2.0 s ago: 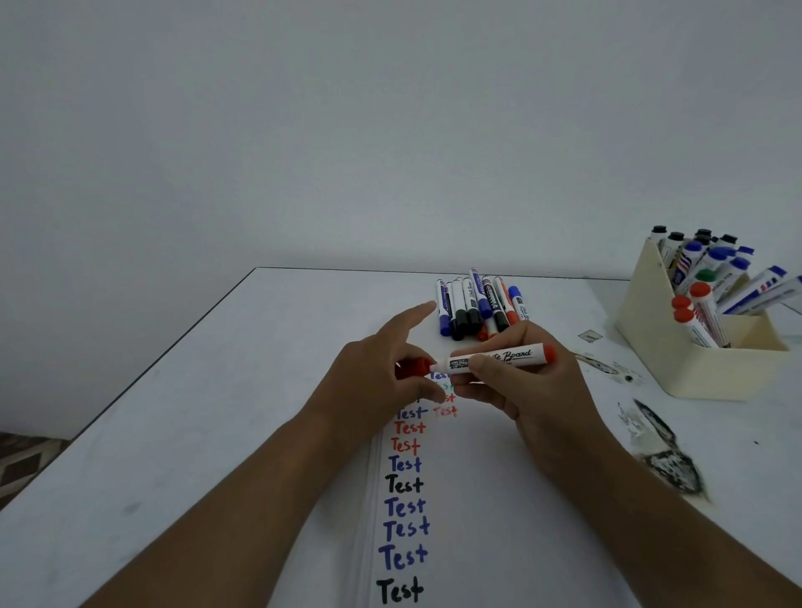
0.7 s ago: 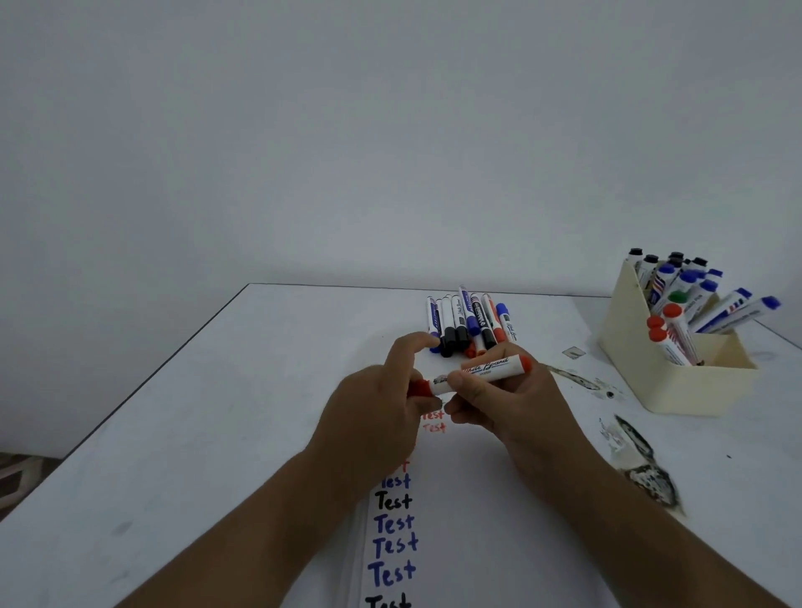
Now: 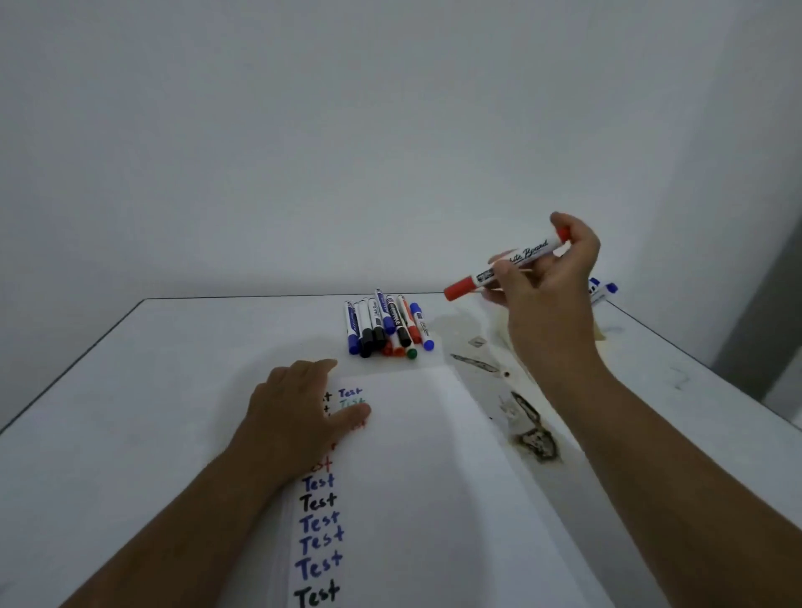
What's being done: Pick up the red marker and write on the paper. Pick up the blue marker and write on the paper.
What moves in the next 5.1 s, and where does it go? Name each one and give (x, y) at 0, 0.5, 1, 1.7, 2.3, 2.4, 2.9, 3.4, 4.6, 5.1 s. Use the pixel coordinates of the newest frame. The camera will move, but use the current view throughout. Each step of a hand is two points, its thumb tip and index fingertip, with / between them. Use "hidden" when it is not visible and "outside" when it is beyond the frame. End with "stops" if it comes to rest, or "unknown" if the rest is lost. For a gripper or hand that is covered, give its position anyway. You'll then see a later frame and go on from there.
red whiteboard marker: (506, 265) (592, 303) (563, 326) stops
blue whiteboard marker: (351, 327) (351, 327) (351, 327) (351, 327) (351, 327) (355, 327) (331, 327) (294, 332) (397, 359) (414, 361)
left hand: (367, 399)/(335, 356) (364, 402)/(340, 363) (374, 403)/(343, 364) (371, 398)/(341, 359) (382, 379)/(356, 332) (379, 376)/(356, 334) (338, 343)/(311, 360) (281, 358)/(263, 372) (361, 378)/(362, 370) (334, 405)/(300, 359)
right hand: (507, 261)/(550, 216) (588, 310)/(589, 269) (584, 322)/(581, 299) (405, 364)/(401, 348) (409, 365)/(405, 352) (410, 364)/(406, 352) (411, 364)/(407, 350) (403, 363)/(404, 349) (398, 354)/(390, 348) (413, 346)/(409, 348)

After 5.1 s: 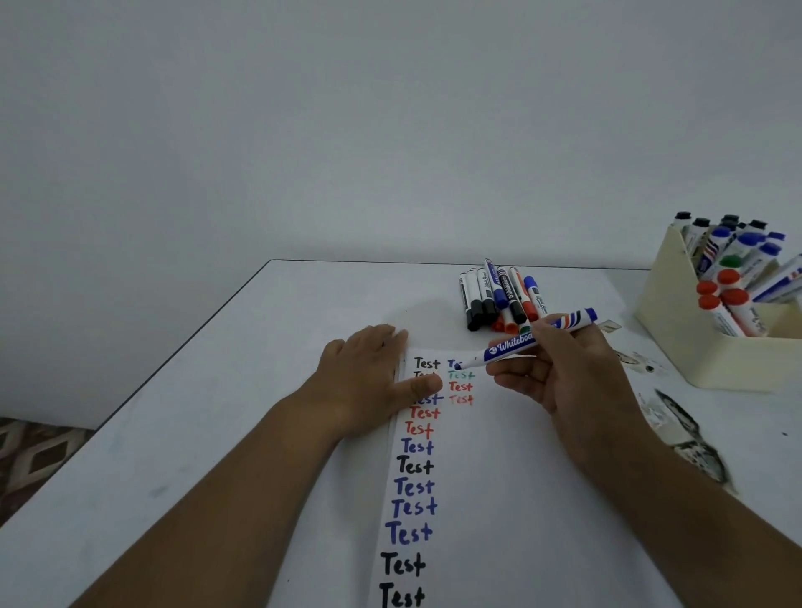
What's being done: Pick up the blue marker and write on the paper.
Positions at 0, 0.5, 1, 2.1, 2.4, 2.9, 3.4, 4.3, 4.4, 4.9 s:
blue whiteboard marker: (526, 340) (518, 348) (509, 357) (513, 359) (515, 358) (521, 355) (525, 352) (553, 337) (552, 339) (535, 346)
left hand: (439, 377)/(403, 326) (436, 383)/(415, 328) (437, 383)/(415, 332) (438, 381)/(416, 333) (438, 380)/(416, 334) (438, 380)/(415, 332) (439, 380)/(416, 333) (403, 346)/(405, 320) (425, 351)/(423, 332) (447, 367)/(449, 325)
right hand: (532, 323)/(526, 324) (480, 366)/(481, 357) (457, 379)/(478, 374) (468, 379)/(482, 375) (468, 381)/(483, 378) (478, 377)/(492, 377) (485, 375)/(497, 371) (507, 342)/(514, 338) (506, 343)/(512, 335) (499, 351)/(499, 340)

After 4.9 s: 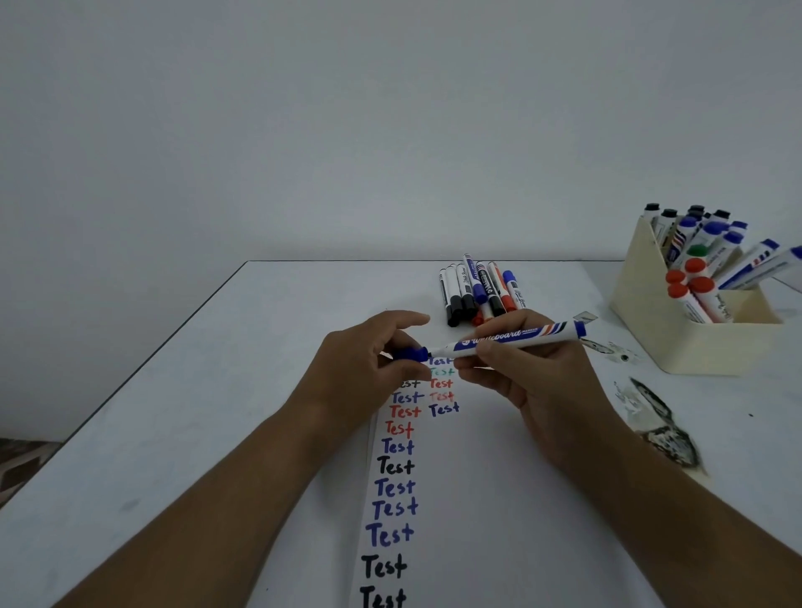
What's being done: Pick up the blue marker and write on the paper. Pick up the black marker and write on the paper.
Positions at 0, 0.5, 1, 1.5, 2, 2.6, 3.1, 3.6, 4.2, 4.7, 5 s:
blue whiteboard marker: (511, 340) (491, 347) (492, 347) (509, 328) (724, 176) (763, 239) (723, 253) (737, 249) stops
black marker with white barrel: (454, 292) (454, 292) (454, 292) (454, 292) (454, 292) (454, 292) (454, 292) (454, 292) (452, 284) (458, 289) (429, 283)
left hand: (426, 364)/(426, 321) (427, 353)/(438, 290) (447, 359)/(448, 308) (444, 386)/(413, 341) (440, 379)/(415, 343) (435, 373)/(414, 338) (435, 373)/(415, 339) (447, 371)/(418, 336) (438, 371)/(416, 335) (434, 365)/(408, 315) (402, 316)/(387, 284)
right hand: (476, 346)/(476, 335) (459, 352)/(461, 338) (463, 351)/(463, 342) (487, 334)/(524, 289) (745, 151)/outside (770, 226)/(787, 192) (726, 262)/(720, 220) (536, 294)/(505, 255) (472, 318)/(455, 315) (474, 293)/(480, 310) (464, 314)/(460, 289)

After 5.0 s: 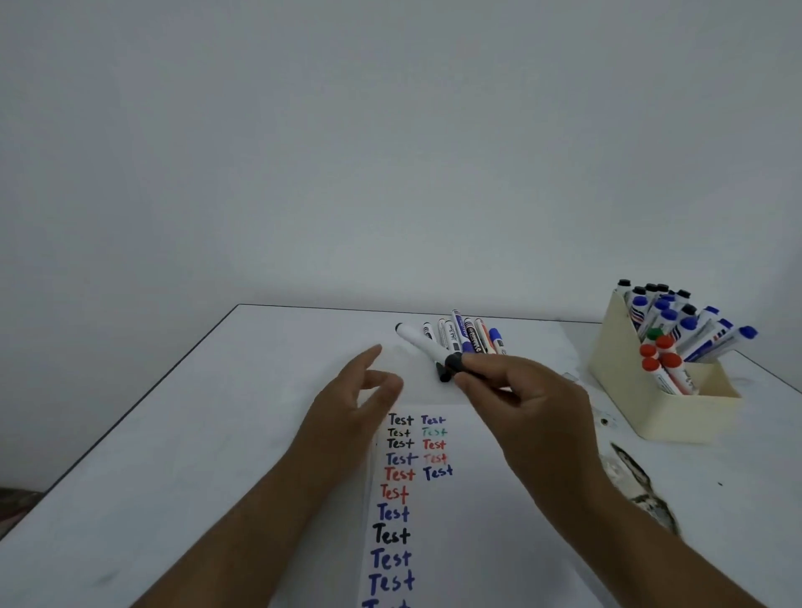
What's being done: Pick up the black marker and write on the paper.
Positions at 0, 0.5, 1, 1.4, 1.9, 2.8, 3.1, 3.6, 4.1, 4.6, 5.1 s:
black marker with white barrel: (429, 347) (408, 352) (472, 400) (479, 394) (478, 414) (464, 431) (471, 424) (466, 432) (474, 426) stops
left hand: (401, 376)/(386, 343) (416, 382)/(419, 346) (444, 416)/(454, 413) (452, 403)/(457, 402) (415, 415)/(401, 397) (412, 421)/(396, 393) (411, 422)/(391, 388) (409, 424)/(393, 385) (413, 427)/(395, 387) (414, 429)/(394, 386) (412, 423)/(389, 393)
right hand: (462, 381)/(459, 356) (425, 428)/(435, 415) (464, 404)/(450, 392) (471, 384)/(459, 386) (444, 420)/(461, 406) (420, 461)/(440, 438) (431, 449)/(449, 430) (424, 460)/(443, 429) (434, 451)/(451, 433) stops

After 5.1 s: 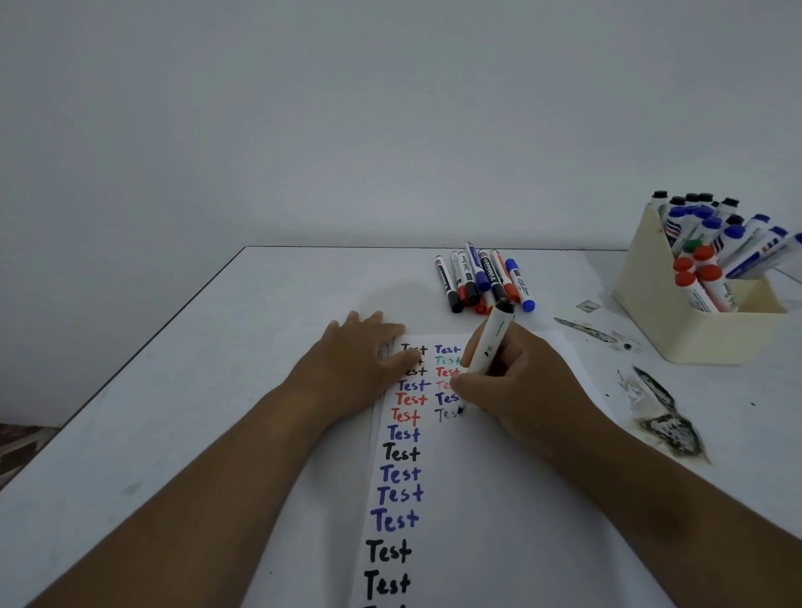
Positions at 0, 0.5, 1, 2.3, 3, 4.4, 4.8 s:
black marker with white barrel: (486, 350) (516, 331) (518, 319) (487, 339) (511, 313) (731, 228) (731, 228)
left hand: (422, 350)/(399, 324) (368, 341)/(372, 332) (406, 333)/(423, 323) (426, 344)/(443, 346) (462, 384)/(426, 324) (448, 356)/(430, 310) (448, 358)/(427, 311)
right hand: (447, 376)/(464, 359) (472, 348)/(482, 337) (501, 319)/(507, 307) (470, 345)/(489, 331) (493, 326)/(500, 303) (733, 192)/(700, 182) (526, 251)/(513, 227)

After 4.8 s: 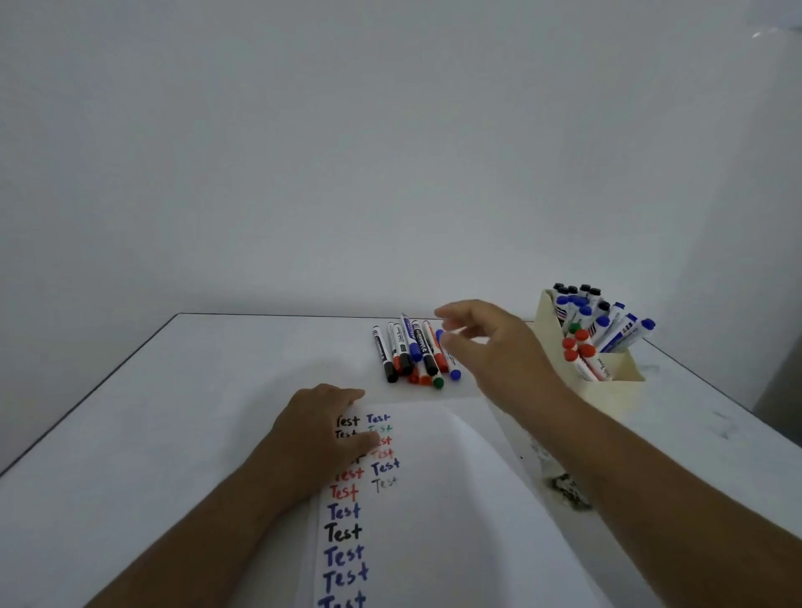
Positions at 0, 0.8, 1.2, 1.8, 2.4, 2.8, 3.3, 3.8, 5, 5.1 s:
black marker with striped label: (385, 353) (385, 353) (380, 352) (347, 342) (381, 373) (407, 394) (411, 388) (426, 409) (411, 428) (411, 428)
left hand: (382, 430)/(364, 383) (387, 388)/(373, 343) (391, 371)/(361, 343) (363, 360)/(352, 365) (350, 395)/(374, 373) (389, 418)/(395, 417) (387, 406)/(376, 415) (363, 436)/(350, 406) (357, 433)/(344, 391) (360, 438)/(345, 391)
right hand: (447, 334)/(436, 314) (440, 385)/(438, 369) (445, 382)/(447, 364) (444, 380)/(446, 364) (416, 377)/(429, 346) (423, 384)/(416, 378) (430, 377)/(416, 376) (401, 406)/(414, 393) (371, 467)/(389, 449) (370, 468)/(388, 449)

